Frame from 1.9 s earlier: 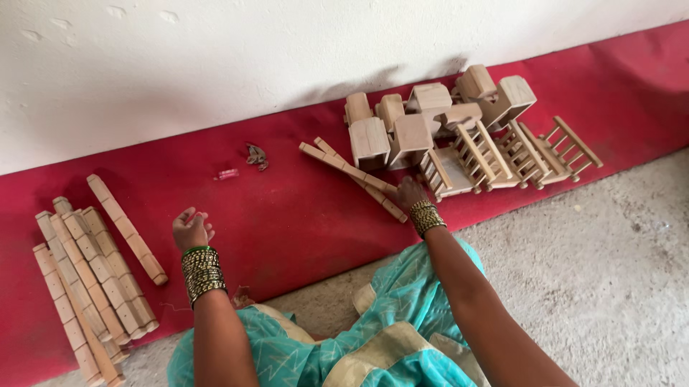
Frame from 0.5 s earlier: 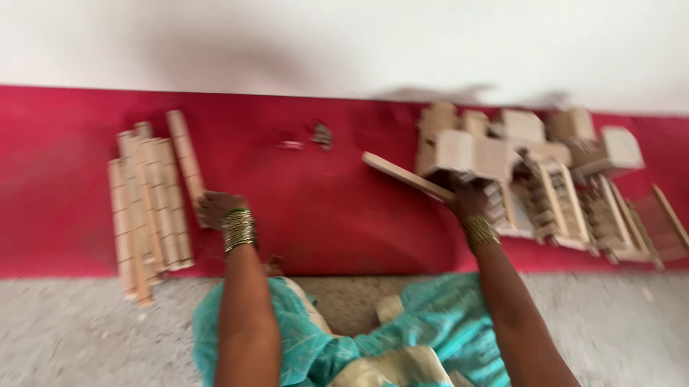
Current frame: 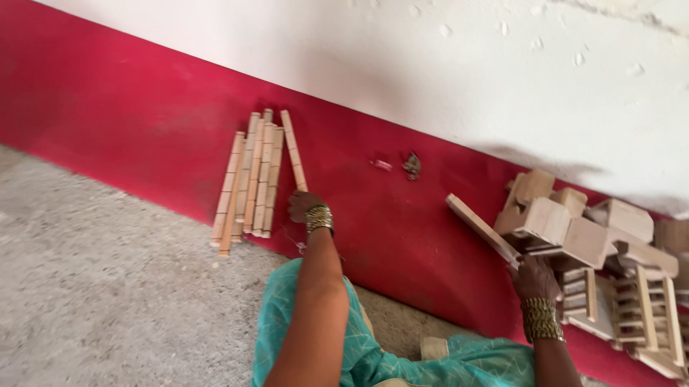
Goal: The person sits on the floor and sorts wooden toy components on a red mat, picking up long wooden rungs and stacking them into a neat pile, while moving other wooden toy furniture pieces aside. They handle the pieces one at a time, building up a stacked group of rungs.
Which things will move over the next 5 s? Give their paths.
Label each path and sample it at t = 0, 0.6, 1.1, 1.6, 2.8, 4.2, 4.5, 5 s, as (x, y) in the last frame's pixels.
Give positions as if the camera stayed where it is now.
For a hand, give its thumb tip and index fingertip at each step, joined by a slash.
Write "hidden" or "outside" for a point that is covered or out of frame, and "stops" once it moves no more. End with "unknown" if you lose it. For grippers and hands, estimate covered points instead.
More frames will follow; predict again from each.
long grooved wooden rung: (296, 161) (397, 221) (455, 216) (416, 209) (386, 211) (402, 216) (385, 209) (504, 261)
left hand: (300, 188)/(292, 192) (386, 158)/(388, 156) (462, 209)/(453, 199) (416, 182)/(424, 171) (358, 166)/(356, 160) (398, 181)/(402, 182) (324, 159)/(328, 159) (372, 183)/(362, 175)
right hand: (505, 264)/(519, 256) (496, 249)/(484, 250) (452, 210)/(451, 209) (410, 219)/(426, 218) (424, 258)/(431, 257) (381, 228)/(392, 209) (420, 244)/(440, 239) (491, 257)/(507, 249)

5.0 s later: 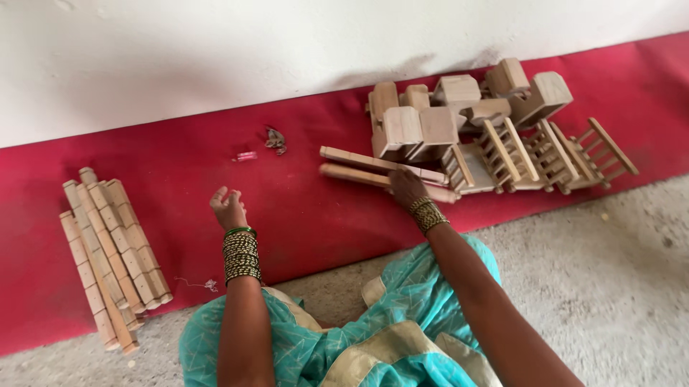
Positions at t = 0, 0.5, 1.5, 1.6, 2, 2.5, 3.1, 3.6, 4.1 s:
long grooved wooden rung: (126, 244) (126, 244) (126, 244) (123, 245) (130, 239) (168, 197) (281, 209) (287, 191) (277, 194)
left hand: (235, 185)/(222, 182) (205, 207)/(181, 211) (154, 248)/(117, 270) (160, 250)/(121, 273) (165, 248)/(137, 267) (182, 212)/(173, 222) (265, 178)/(266, 178) (291, 180)/(273, 152) (263, 176)/(260, 165)
right hand: (378, 184)/(386, 170) (374, 186)/(395, 173) (378, 182)/(395, 175) (378, 181)/(395, 175) (377, 182)/(392, 175) (374, 179)/(382, 173) (300, 202)/(298, 184) (279, 193)/(267, 191) (257, 204)/(260, 197)

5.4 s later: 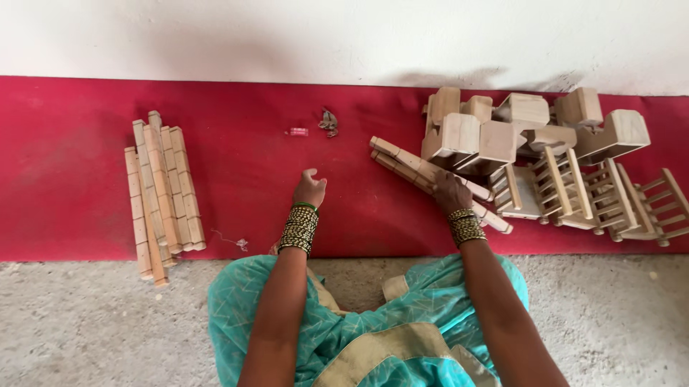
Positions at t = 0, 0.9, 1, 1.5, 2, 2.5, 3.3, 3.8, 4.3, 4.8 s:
long grooved wooden rung: (187, 187) (187, 187) (185, 189) (191, 208) (189, 206) (304, 158) (335, 178) (327, 193) (312, 199) (416, 199)
left hand: (327, 176)/(313, 167) (197, 213)/(182, 211) (187, 215)/(177, 217) (212, 256)/(188, 251) (199, 246)/(181, 249) (268, 140)/(259, 149) (329, 178)/(325, 145) (255, 159)/(260, 153) (191, 164)/(220, 170) (196, 166)/(215, 178)
right hand: (429, 180)/(438, 172) (425, 187)/(431, 178) (422, 189)/(428, 181) (432, 199)/(435, 194) (428, 199)/(433, 192) (401, 197)/(407, 191) (336, 189)/(346, 185) (315, 182)/(316, 178) (341, 210)/(352, 204) (372, 189)/(379, 182)

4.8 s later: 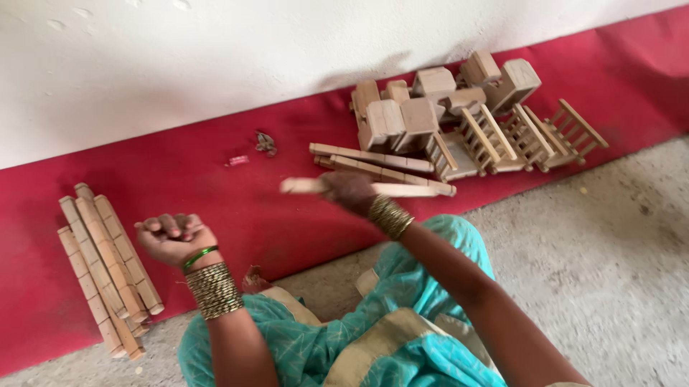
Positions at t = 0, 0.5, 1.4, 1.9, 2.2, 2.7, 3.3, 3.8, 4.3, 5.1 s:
long grooved wooden rung: (361, 188) (381, 166) (376, 167) (376, 167) (376, 167) (376, 167) (376, 167) (376, 167) (376, 167) hidden
long grooved wooden rung: (128, 254) (128, 254) (130, 254) (137, 229) (173, 151) (269, 214) (260, 209) (232, 205) (253, 206) (373, 162)
left hand: (134, 222)/(158, 227) (154, 230)/(147, 240) (158, 263)/(136, 285) (155, 237)/(140, 249) (142, 198)/(136, 199) (232, 185)/(229, 188) (215, 185)/(227, 160) (199, 187)/(218, 183) (195, 201)/(223, 189) (142, 246)/(116, 258)
right hand: (318, 191)/(323, 183) (346, 161)/(345, 145) (353, 173)/(347, 161) (341, 187)/(335, 173) (338, 183)/(340, 167) (311, 190)/(303, 183) (272, 234)/(272, 212) (255, 224)/(258, 206) (276, 218)/(279, 205) (372, 155)/(360, 140)

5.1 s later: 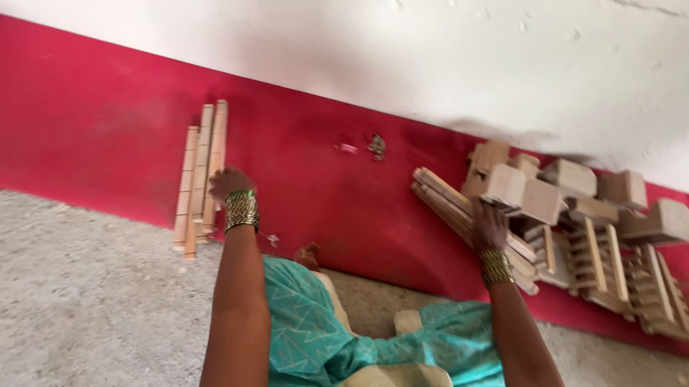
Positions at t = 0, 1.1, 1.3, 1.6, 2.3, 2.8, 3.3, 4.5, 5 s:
long grooved wooden rung: (215, 163) (374, 215) (383, 214) (379, 217) (376, 210) (359, 211) (384, 209) (478, 219) (482, 219)
long grooved wooden rung: (201, 162) (201, 162) (201, 162) (201, 162) (201, 162) (201, 162) (201, 162) (200, 161) (323, 162)
left hand: (245, 175)/(222, 172) (366, 162)/(365, 152) (375, 165)/(386, 152) (357, 162)/(388, 149) (385, 170)/(376, 143) (325, 169)/(346, 175) (358, 178)/(366, 170) (192, 196)/(180, 198) (290, 125)/(282, 133)
right hand: (477, 211)/(474, 192) (414, 214)/(406, 209) (387, 200)/(365, 194) (361, 219)/(374, 209) (367, 220)/(383, 217) (358, 229)/(369, 213) (382, 211)/(388, 193) (468, 207)/(468, 202) (456, 219)/(449, 215)

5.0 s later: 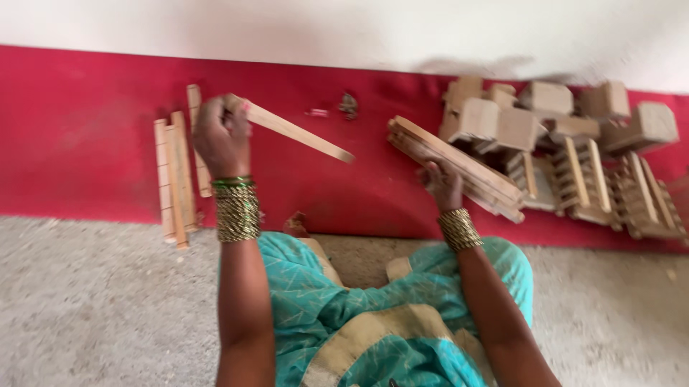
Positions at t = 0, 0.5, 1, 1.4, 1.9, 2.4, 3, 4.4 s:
long grooved wooden rung: (289, 130) (353, 147) (362, 120) (347, 88) (341, 96) (287, 87) (368, 154) (356, 127)
left hand: (236, 96)/(232, 106) (344, 127)/(330, 122) (358, 88)/(358, 83) (302, 24)/(323, 35) (282, 34)/(320, 67) (299, 79)/(318, 88) (349, 126)/(375, 128) (344, 118)/(353, 109)
right hand: (430, 162)/(424, 160) (378, 130)/(352, 138) (350, 129)/(361, 124) (359, 126)/(369, 111) (339, 140)/(354, 96) (350, 172)/(365, 135) (354, 183)/(360, 172) (352, 126)/(357, 119)

